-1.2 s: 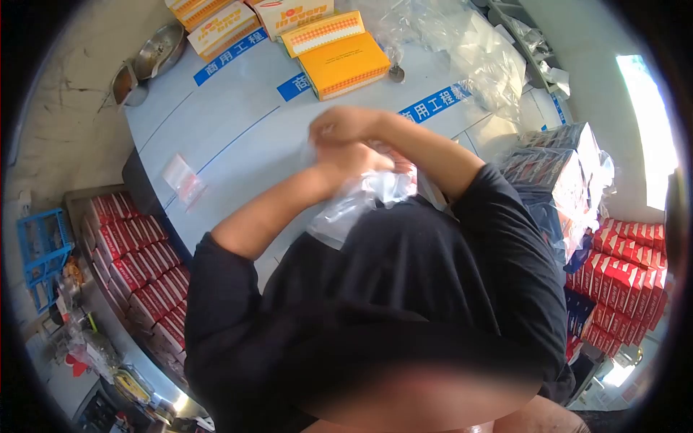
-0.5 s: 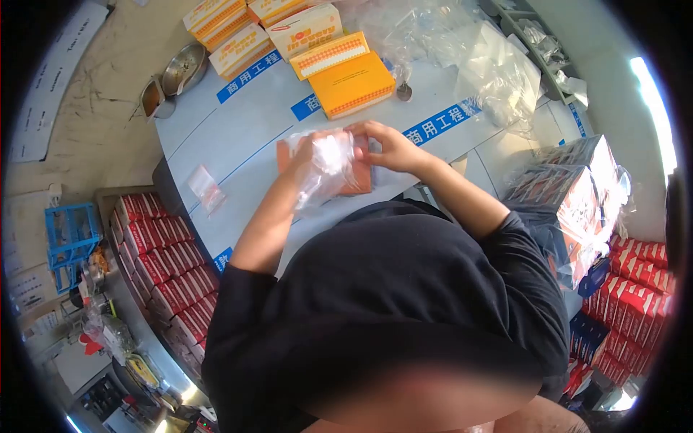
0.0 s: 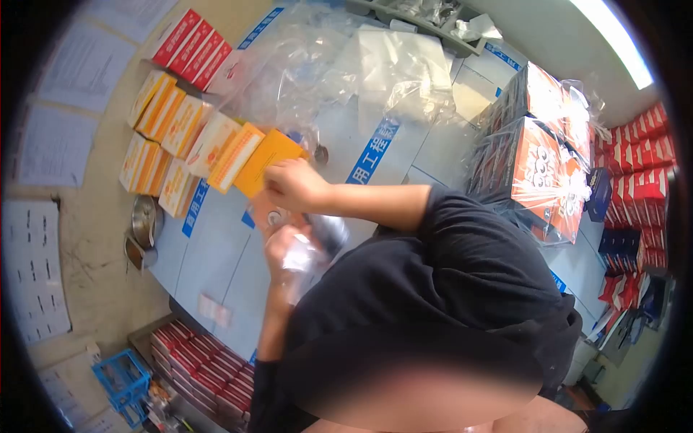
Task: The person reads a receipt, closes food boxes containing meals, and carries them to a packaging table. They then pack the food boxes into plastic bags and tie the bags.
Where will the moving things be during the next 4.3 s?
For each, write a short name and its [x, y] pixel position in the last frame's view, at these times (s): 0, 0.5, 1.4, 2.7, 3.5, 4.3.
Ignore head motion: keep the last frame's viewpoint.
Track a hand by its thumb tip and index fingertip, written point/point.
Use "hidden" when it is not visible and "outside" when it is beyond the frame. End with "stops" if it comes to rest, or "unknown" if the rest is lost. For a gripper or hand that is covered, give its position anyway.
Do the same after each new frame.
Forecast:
orange and navy food box: [292, 222] [292, 222] [292, 222] [292, 222] [292, 222] [286, 294]
clear plastic bag: [300, 258] [293, 222] [283, 255] [276, 320] [273, 313] [296, 334]
left hand: [311, 226]/[299, 240] [284, 231]/[282, 238] [292, 255]/[283, 256] [284, 325]/[282, 315] [271, 320]/[269, 319] [267, 306]/[263, 296]
right hand: [271, 201]/[271, 196] [454, 26]/[456, 27] outside [290, 332]/[283, 333] [275, 324]/[270, 305] [340, 363]/[328, 351]

